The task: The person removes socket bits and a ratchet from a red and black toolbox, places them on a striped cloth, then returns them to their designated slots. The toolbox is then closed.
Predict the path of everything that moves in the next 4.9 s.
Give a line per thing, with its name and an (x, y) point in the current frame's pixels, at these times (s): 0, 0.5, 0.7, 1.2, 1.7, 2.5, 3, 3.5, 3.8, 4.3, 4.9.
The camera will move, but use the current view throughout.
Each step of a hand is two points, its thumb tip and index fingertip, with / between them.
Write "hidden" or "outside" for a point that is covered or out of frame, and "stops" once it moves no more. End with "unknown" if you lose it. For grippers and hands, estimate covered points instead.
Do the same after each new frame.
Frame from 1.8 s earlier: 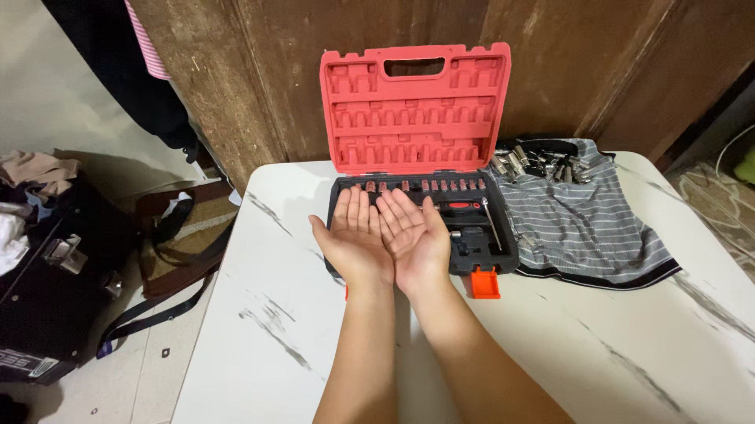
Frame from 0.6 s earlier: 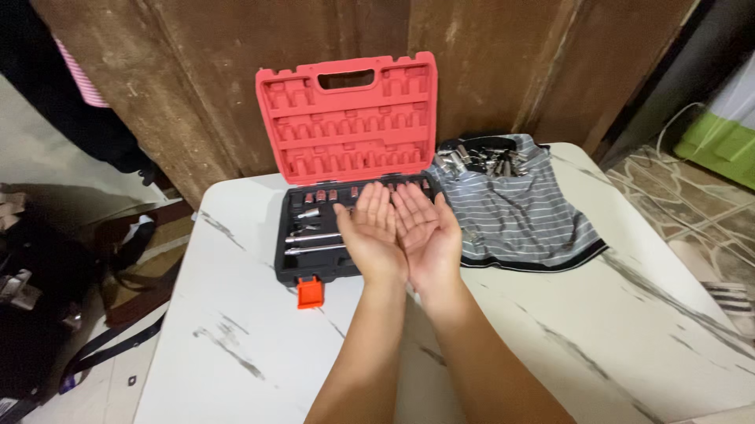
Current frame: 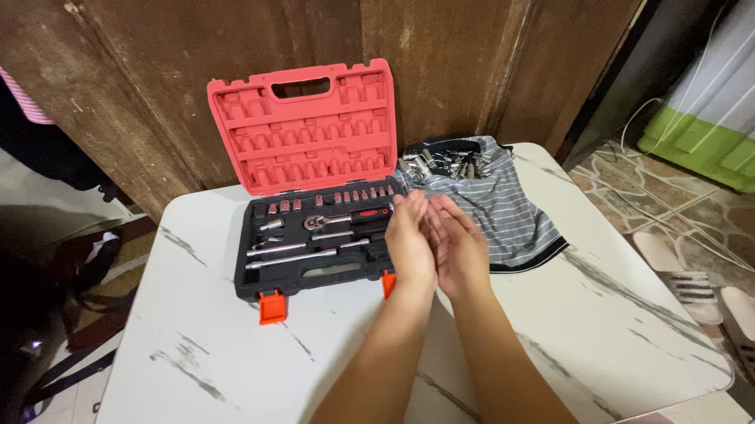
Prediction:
left hand: (396, 201)/(418, 192) (437, 224)/(441, 209) (438, 229)/(442, 229) (441, 235)/(441, 240) (438, 236)/(441, 239) (429, 208)/(430, 203) (404, 198)/(426, 195) (412, 199)/(425, 195) (417, 204)/(424, 194) (425, 207)/(427, 193) (409, 199)/(419, 190)
right hand: (446, 216)/(441, 199) (435, 234)/(434, 220) (437, 241)/(438, 231) (436, 243)/(442, 234) (440, 242)/(442, 229) (444, 217)/(441, 208) (451, 215)/(441, 205) (449, 215)/(439, 201) (446, 218)/(440, 200) stops

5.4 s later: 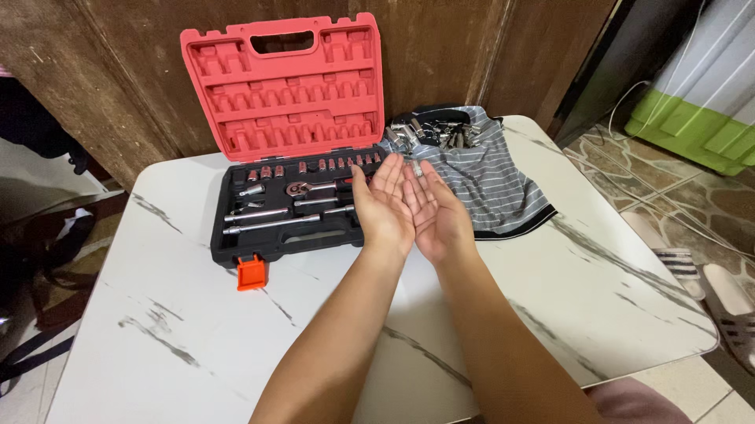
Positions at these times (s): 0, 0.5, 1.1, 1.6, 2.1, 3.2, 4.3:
small chrome socket: (416, 168) (420, 169) (420, 167) (417, 168) (419, 167) (417, 167) (314, 123)
left hand: (351, 171)/(396, 156) (377, 162)/(414, 157) (397, 163)/(414, 154) (395, 163)/(413, 154) (392, 163)/(414, 154) (391, 162)/(415, 154) (260, 126)/(309, 109)
right hand: (433, 177)/(422, 164) (430, 180)/(425, 161) (428, 180)/(426, 160) (426, 180)/(423, 160) (427, 179)/(425, 160) (423, 178)/(423, 159) (327, 135)/(326, 114)

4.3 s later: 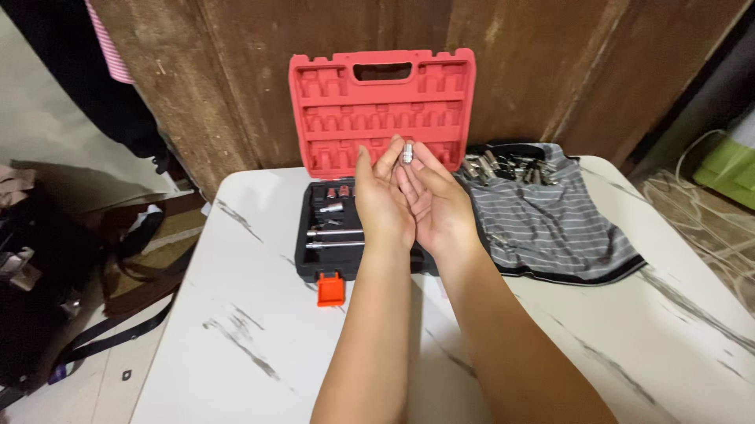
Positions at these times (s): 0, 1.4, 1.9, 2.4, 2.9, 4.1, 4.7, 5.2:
small chrome socket: (407, 153) (386, 139) (390, 149) (397, 155) (401, 170) (402, 175) (421, 171) (419, 173)
left hand: (359, 153)/(403, 140) (339, 143)/(383, 124) (332, 152)/(372, 132) (314, 163)/(347, 139) (304, 181)/(332, 161) (296, 191)/(326, 171) (324, 184)/(353, 171) (385, 164)/(386, 161)
right hand: (420, 166)/(416, 145) (401, 147)/(397, 127) (401, 154)/(398, 137) (408, 158)/(405, 145) (410, 171)/(406, 161) (405, 174)/(405, 167) (425, 173)/(426, 165) (420, 179)/(422, 166)

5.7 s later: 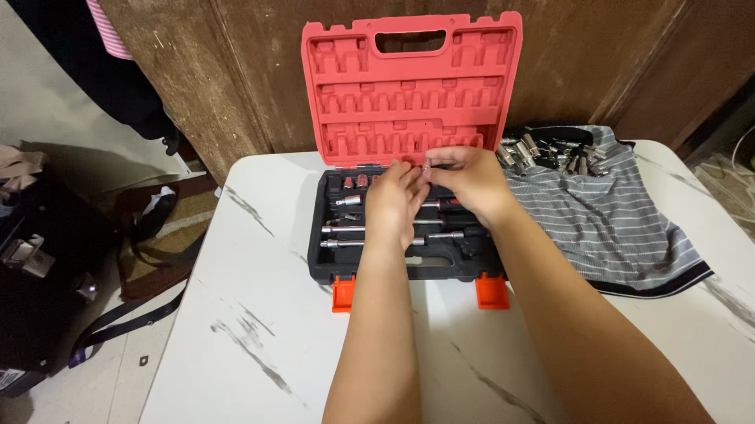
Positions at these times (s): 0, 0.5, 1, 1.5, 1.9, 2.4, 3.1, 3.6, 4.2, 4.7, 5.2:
small chrome socket: (427, 167) (416, 169) (401, 167) (391, 169) (389, 170) (385, 169) (401, 163) (425, 164) (423, 178) stops
left hand: (395, 163)/(409, 165) (403, 164)/(409, 160) (399, 172)/(398, 162) (367, 166)/(387, 162) (364, 167)/(386, 161) (360, 167)/(382, 160) (377, 166)/(396, 157) (383, 166)/(404, 160) (360, 167)/(388, 161) (364, 167)/(389, 159) (349, 161)/(391, 137)
right hand: (430, 173)/(427, 156) (424, 178)/(420, 160) (428, 188)/(424, 169) (427, 187)/(422, 167) (427, 182)/(418, 165) (416, 185)/(410, 164) (410, 174)/(414, 149) (423, 173)/(426, 150) (423, 186)/(423, 164) (430, 173)/(428, 154) (481, 117)/(445, 115)

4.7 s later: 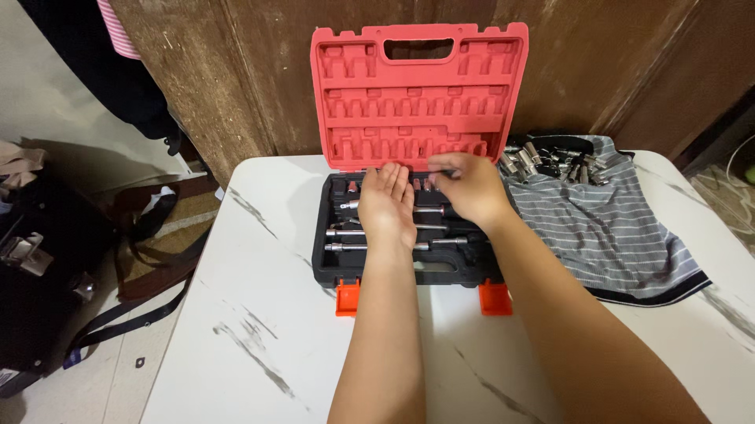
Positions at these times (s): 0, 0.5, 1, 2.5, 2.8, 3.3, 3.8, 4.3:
wider chrome socket: hidden hidden hidden hidden hidden hidden (543, 220) (500, 177)
left hand: (367, 170)/(392, 163) (353, 164)/(395, 141) (369, 165)/(408, 140) (493, 197)/(523, 192) (501, 195)/(522, 200) (504, 193)/(517, 202) (534, 204)/(540, 195) (485, 176)/(490, 165)
right hand: (433, 178)/(431, 159) (486, 124)/(450, 121) (513, 132)/(471, 125) (578, 224)/(562, 214) (550, 242)/(549, 228) (541, 252)/(541, 241) (548, 225)/(542, 219) (516, 185)/(509, 171)

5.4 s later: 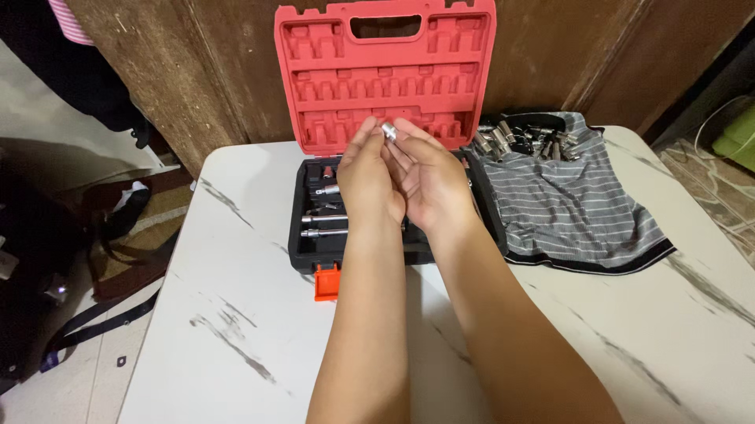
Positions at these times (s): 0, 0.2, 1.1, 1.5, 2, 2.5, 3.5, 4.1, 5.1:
left hand: (375, 132)/(375, 118) (374, 128)/(377, 115) (377, 130)/(380, 122) (377, 134)/(382, 125) (381, 131)/(386, 120) (385, 131)/(383, 117) (379, 131)/(378, 119) (385, 129)/(380, 120) (392, 137)/(386, 122)
right hand: (405, 136)/(398, 121) (405, 134)/(398, 120) (405, 140)/(398, 124) (395, 141)/(394, 122) (399, 142)/(398, 125) (407, 143)/(406, 126) (416, 131)/(407, 117) (406, 135)/(400, 118) (431, 133)/(414, 113)

